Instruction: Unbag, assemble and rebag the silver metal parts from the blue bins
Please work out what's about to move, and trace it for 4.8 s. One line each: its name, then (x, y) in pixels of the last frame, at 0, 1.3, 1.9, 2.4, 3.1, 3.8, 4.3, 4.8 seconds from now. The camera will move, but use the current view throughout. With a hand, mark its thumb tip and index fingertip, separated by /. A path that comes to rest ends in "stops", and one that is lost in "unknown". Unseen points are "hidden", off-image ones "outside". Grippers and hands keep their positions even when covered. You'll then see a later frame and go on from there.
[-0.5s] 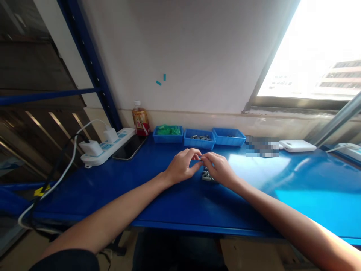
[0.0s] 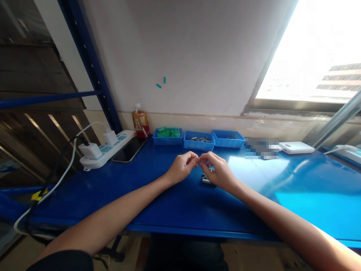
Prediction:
small silver metal part: (199, 160) (199, 168) (197, 168) (197, 167) hidden hidden hidden hidden
small silver metal part: hidden hidden hidden hidden (208, 183) (195, 157) (217, 135) hidden
left hand: (199, 157)/(198, 162) (200, 178)/(198, 173) (197, 172)/(194, 172) (196, 169)/(194, 169) (205, 190)/(206, 191) (197, 157)/(189, 155) (204, 173)/(204, 164) (197, 179)/(201, 181)
right hand: (201, 164)/(199, 162) (201, 169)/(200, 160) (200, 172)/(198, 172) (200, 171)/(198, 170) (216, 150)/(220, 142) (197, 162)/(196, 159) (218, 139)/(216, 138) (211, 166)/(208, 159)

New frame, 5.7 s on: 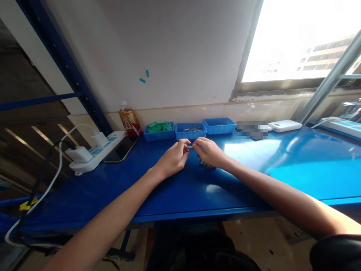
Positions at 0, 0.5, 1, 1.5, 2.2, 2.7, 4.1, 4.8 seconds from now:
small silver metal part: (190, 146) (189, 148) (226, 114) (228, 121) hidden hidden hidden hidden
small silver metal part: hidden hidden hidden hidden (191, 148) (191, 143) (192, 141) (213, 115)
left hand: (189, 153)/(190, 145) (189, 149)/(189, 152) (209, 166)/(214, 156) (199, 160)/(205, 157) (190, 150)/(193, 149) (195, 143)/(189, 149) (193, 146)/(193, 142) (200, 159)/(203, 150)
right hand: (193, 146)/(194, 151) (192, 150)/(191, 149) (226, 117)/(227, 116) (231, 124)/(230, 122) (204, 132)/(205, 130) (194, 148)/(192, 147) (193, 141)/(195, 147) (212, 121)/(213, 119)

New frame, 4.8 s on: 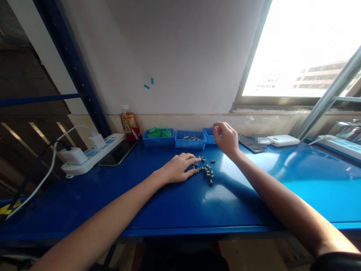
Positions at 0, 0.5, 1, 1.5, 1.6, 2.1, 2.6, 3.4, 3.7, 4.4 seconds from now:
small silver metal part: hidden (193, 160) (189, 156) (192, 154) (193, 153) (195, 148) hidden hidden hidden hidden
small silver metal part: hidden hidden hidden hidden hidden hidden (195, 164) (193, 155) stops
left hand: (198, 170)/(201, 161) (193, 168)/(194, 165) (195, 161)/(188, 156) (196, 160)/(191, 154) (195, 158)/(191, 154) (193, 151)/(195, 157) (196, 169)/(199, 168) (200, 161)/(194, 150) (195, 155)/(196, 153) (193, 149)/(194, 155)
right hand: (213, 132)/(213, 130) (196, 166)/(194, 159) (192, 163)/(189, 161) (194, 156)/(194, 158) (194, 155)/(194, 156) (199, 148)/(197, 147) (206, 155)/(207, 151) (191, 164)/(191, 163) (193, 156)/(198, 162) (196, 156)/(194, 153)

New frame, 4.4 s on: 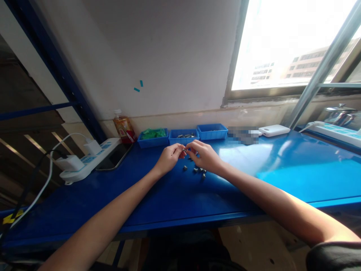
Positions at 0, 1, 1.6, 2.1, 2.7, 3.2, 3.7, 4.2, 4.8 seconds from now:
small silver metal part: hidden (184, 159) (184, 156) (183, 152) (186, 150) (184, 150) hidden hidden hidden
left hand: (184, 146)/(186, 151) (187, 163)/(185, 161) (180, 160)/(184, 160) (184, 156)/(183, 149) (187, 154)/(187, 152) (184, 148)/(185, 156) (189, 162)/(191, 158) (188, 163)/(189, 162) (186, 160)/(187, 159)
right hand: (188, 152)/(186, 150) (196, 146)/(197, 145) (185, 161)/(186, 159) (185, 158)/(184, 155) (186, 150)/(190, 157) (187, 152)/(186, 152) (214, 120)/(214, 115) (193, 160)/(191, 155) (189, 158)/(189, 157)

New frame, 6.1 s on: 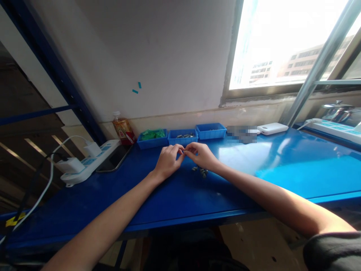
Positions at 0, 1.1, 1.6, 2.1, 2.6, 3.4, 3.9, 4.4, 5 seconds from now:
small silver metal part: (184, 151) (186, 148) (185, 148) (193, 136) hidden hidden hidden hidden hidden
small silver metal part: hidden hidden hidden hidden hidden (189, 158) (184, 150) stops
left hand: (185, 154)/(184, 151) (184, 152)/(185, 151) (184, 151)/(183, 152) (188, 155)/(190, 156) (193, 169)/(196, 166) (186, 163)/(190, 162) (185, 150)/(184, 151) (183, 147)/(182, 150) (184, 152)/(185, 150)
right hand: (185, 152)/(185, 153) (188, 149)/(188, 152) (187, 151)/(186, 150) (197, 138)/(195, 139) (214, 133)/(216, 131) (192, 158)/(191, 154) (185, 156)/(185, 150) (186, 153)/(185, 152) (187, 150)/(186, 154)

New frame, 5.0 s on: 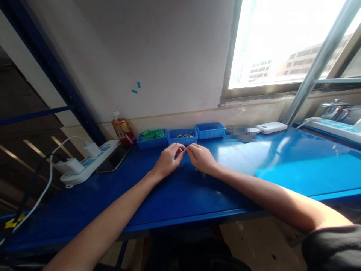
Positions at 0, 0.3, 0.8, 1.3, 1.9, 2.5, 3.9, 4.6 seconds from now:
small silver metal part: (185, 149) (183, 150) (185, 148) (185, 147) (190, 138) hidden hidden hidden
left hand: (183, 152)/(185, 150) (182, 149)/(182, 153) (183, 150)/(185, 153) (184, 150)/(185, 153) (186, 152)/(187, 150) (190, 163)/(195, 155) (185, 158)/(186, 153) (184, 152)/(183, 154)
right hand: (186, 150)/(186, 154) (185, 153)/(184, 149) (187, 150)/(187, 152) (187, 151)/(185, 147) (192, 142)/(191, 141) (206, 138)/(209, 136) (188, 154)/(187, 155) (187, 154)/(185, 153)

